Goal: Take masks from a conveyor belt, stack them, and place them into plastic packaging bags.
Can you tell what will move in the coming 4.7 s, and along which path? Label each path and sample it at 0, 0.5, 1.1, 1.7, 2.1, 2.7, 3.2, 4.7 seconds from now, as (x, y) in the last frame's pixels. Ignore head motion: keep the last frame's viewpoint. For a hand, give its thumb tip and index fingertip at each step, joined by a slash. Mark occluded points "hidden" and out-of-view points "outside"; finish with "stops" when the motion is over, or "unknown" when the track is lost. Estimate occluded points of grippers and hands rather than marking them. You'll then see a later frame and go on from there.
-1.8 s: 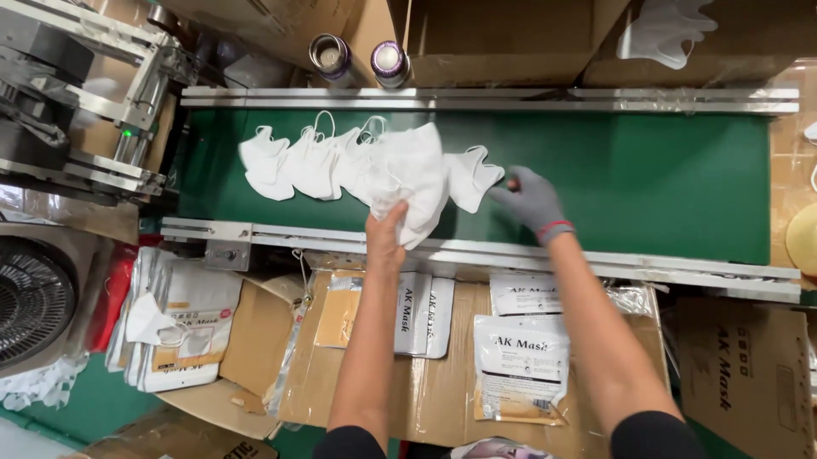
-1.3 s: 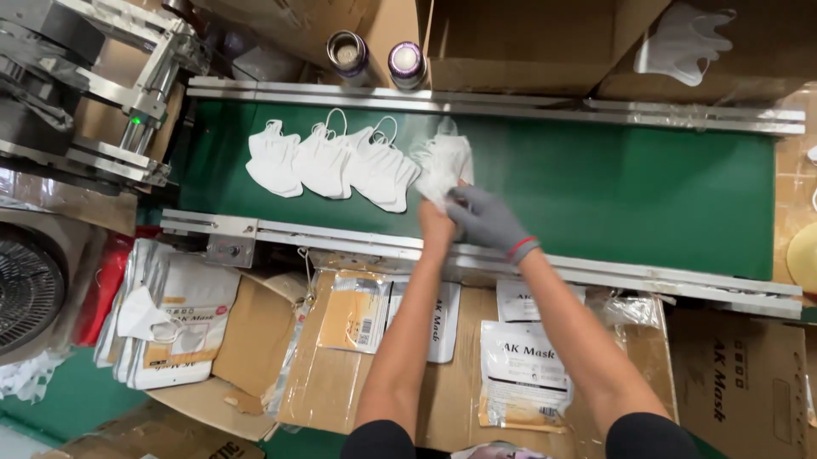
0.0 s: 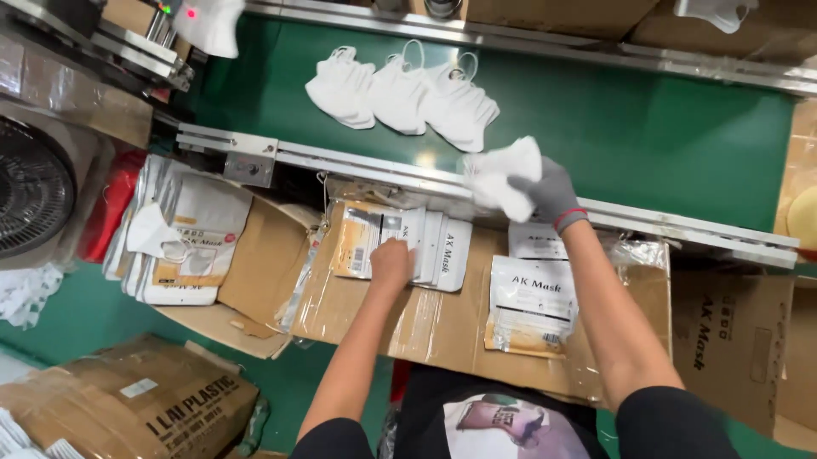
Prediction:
first stack of white masks: (506, 176) (440, 224) hidden hidden hidden hidden hidden hidden
second stack of white masks: (460, 112) (460, 112) (460, 112) (460, 112) (460, 112) (460, 112) (460, 112) (581, 90)
AK Mask plastic bag: (377, 242) (382, 237) (419, 231) (512, 236) (481, 267) (480, 265) (480, 246) (554, 237)
left hand: (405, 248)/(406, 249) (420, 239)/(421, 236) (480, 239)/(474, 237) (478, 253)/(470, 239) (461, 221)/(459, 217) (469, 214)/(467, 215) (439, 195)/(442, 202) (521, 106)/(501, 85)
right hand: (508, 179)/(517, 160) (456, 228)/(448, 220) (460, 250)/(466, 232) (522, 228)/(504, 213) (485, 257)/(501, 236) (508, 284)/(505, 260) (511, 298)/(507, 286) (579, 97)/(585, 87)

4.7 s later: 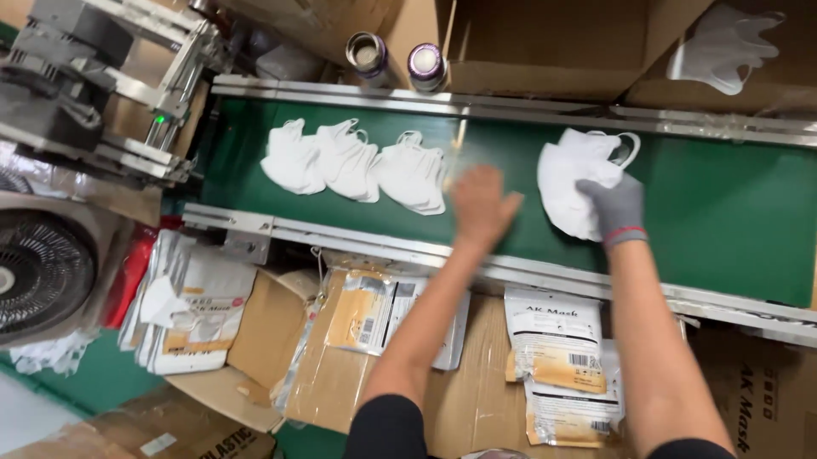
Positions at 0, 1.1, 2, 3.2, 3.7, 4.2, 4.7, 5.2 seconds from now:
second stack of white masks: (577, 182) (458, 195) (433, 214) (447, 306) (499, 288) hidden hidden hidden
AK Mask plastic bag: (377, 315) (377, 315) (377, 315) (382, 293) (512, 221) (556, 291) (526, 336) (504, 337)
left hand: (518, 196)/(496, 177) (452, 228)/(436, 179) (442, 232)/(430, 204) (405, 306)/(402, 306) (470, 314)/(453, 303) (529, 328)/(511, 310) (519, 304)/(522, 296) (475, 298)/(474, 297)
right hand: (577, 183)/(583, 171) (465, 196)/(479, 148) (432, 232)/(437, 184) (459, 303)/(456, 295) (515, 275)/(516, 275) (565, 317)/(552, 282) (543, 333)/(553, 307) (546, 363)/(536, 350)

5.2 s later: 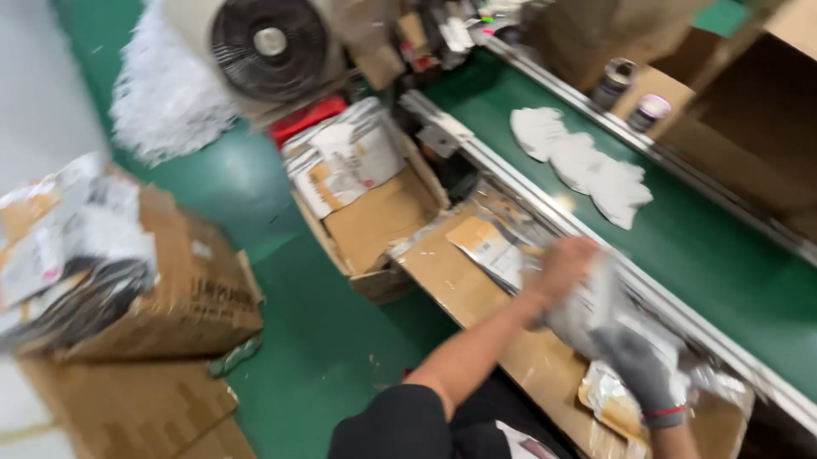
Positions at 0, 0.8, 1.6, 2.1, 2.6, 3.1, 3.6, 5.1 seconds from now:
third stack of white masks: (619, 191) (619, 191) (646, 225) (626, 204) (663, 239) (675, 249) (589, 208) (616, 226)
AK Mask plastic bag: (587, 303) (641, 361) stops
left hand: (599, 251)/(595, 254) (587, 315)/(587, 307) (596, 193)/(595, 194) (574, 166)/(574, 160) (547, 144)/(542, 141) (641, 226)/(638, 220) (604, 208)/(601, 193) (621, 214)/(619, 205)
right hand: (603, 347)/(598, 336) (662, 387)/(704, 391) (668, 209)/(671, 206) (655, 191)/(659, 182) (687, 224)/(692, 217) (707, 229)/(719, 224) (638, 218)/(646, 189) (643, 226)/(675, 199)

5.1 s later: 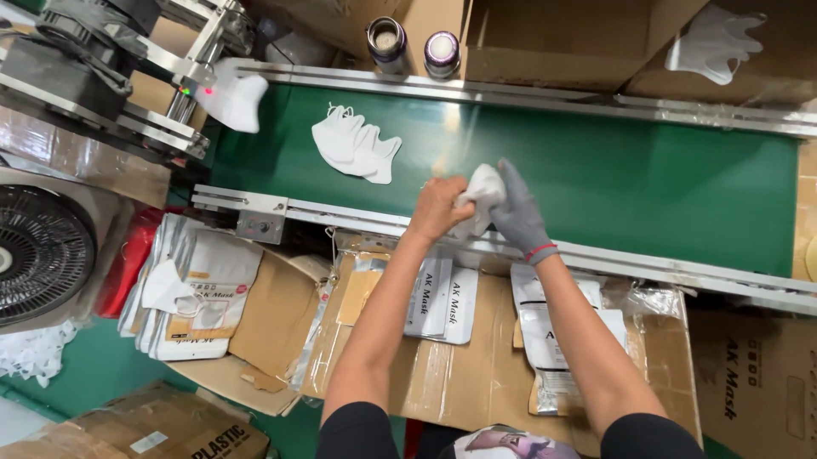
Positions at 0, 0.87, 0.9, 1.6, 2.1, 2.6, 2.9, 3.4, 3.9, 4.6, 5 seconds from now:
third stack of white masks: (480, 198) (496, 231) (495, 227) (496, 272) (504, 279) (467, 293) (480, 280) hidden hidden hidden hidden
AK Mask plastic bag: (398, 296) (398, 296) (398, 296) (398, 296) (385, 299) (420, 326) (448, 334) (551, 301) (556, 338) outside (530, 339)
left hand: (469, 202)/(462, 193) (430, 290)/(423, 289) (435, 290)/(424, 288) (433, 279)/(430, 284) (429, 284)/(427, 280) (433, 307)/(433, 306) (459, 294)/(457, 293) (451, 284)/(439, 282) (510, 331)/(489, 308) (538, 317)/(526, 313) (466, 245)/(467, 248)
right hand: (495, 205)/(505, 160) (502, 232)/(516, 209) (499, 238)/(512, 215) (502, 279)/(504, 258) (512, 286)/(514, 267) (478, 292)/(480, 284) (488, 288)/(507, 276) (527, 284)/(534, 273) (530, 299)/(532, 283) (545, 317)/(548, 318) (543, 343)/(545, 336)

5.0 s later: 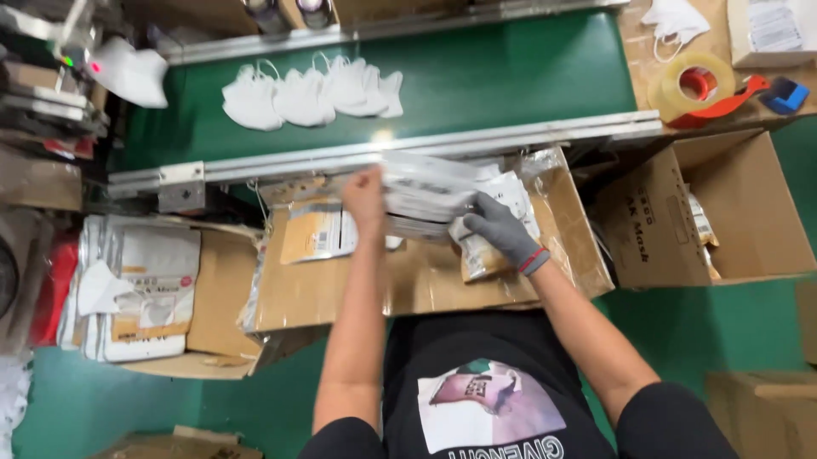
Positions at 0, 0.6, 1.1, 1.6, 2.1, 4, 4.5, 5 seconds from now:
AK Mask plastic bag: (495, 229) (473, 248) (497, 257) (727, 225) hidden hidden hidden hidden
AK Mask plastic bag: (428, 194) (439, 201) (472, 196) outside (627, 245) (691, 218) (726, 212) (726, 212)
left hand: (376, 168)/(380, 173) (455, 253)/(423, 201) (492, 250)/(489, 222) (438, 190)/(440, 186) (523, 204)/(526, 201) (667, 219)/(671, 211) (448, 217)/(450, 211) (449, 221)/(451, 215)
right hand: (461, 225)/(465, 224) (490, 196)/(499, 203) (490, 206)/(484, 208) (812, 187)/(802, 161) (626, 246)/(646, 237) unknown

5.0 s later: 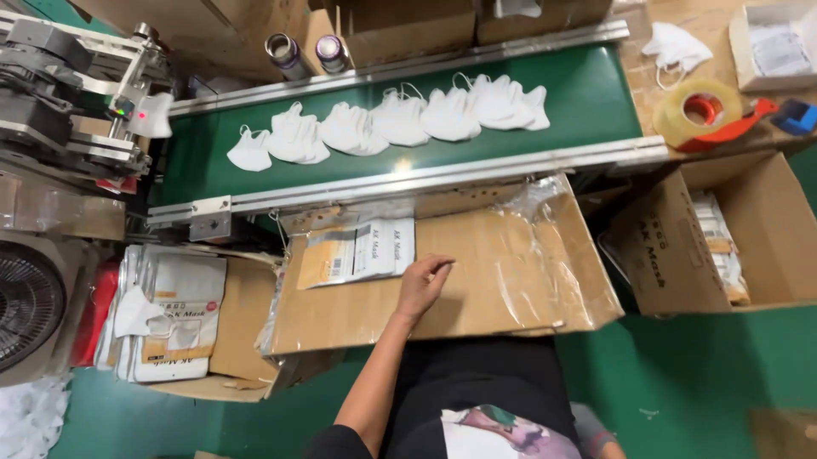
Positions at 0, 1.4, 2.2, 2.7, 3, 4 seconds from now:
fourth stack of white masks: (506, 103) (366, 111) (442, 76) (383, 132) (379, 129) (446, 69)
left hand: (446, 266)/(448, 259) (352, 172)/(349, 173) (410, 163)/(402, 157) (392, 173)/(375, 149) (387, 165)/(379, 157) (365, 259)/(364, 263)
right hand: (595, 415)/(589, 414) (396, 144)/(403, 137) (485, 132)/(503, 105) (410, 165)/(409, 133) (407, 174)/(417, 147) (438, 127)/(429, 126)

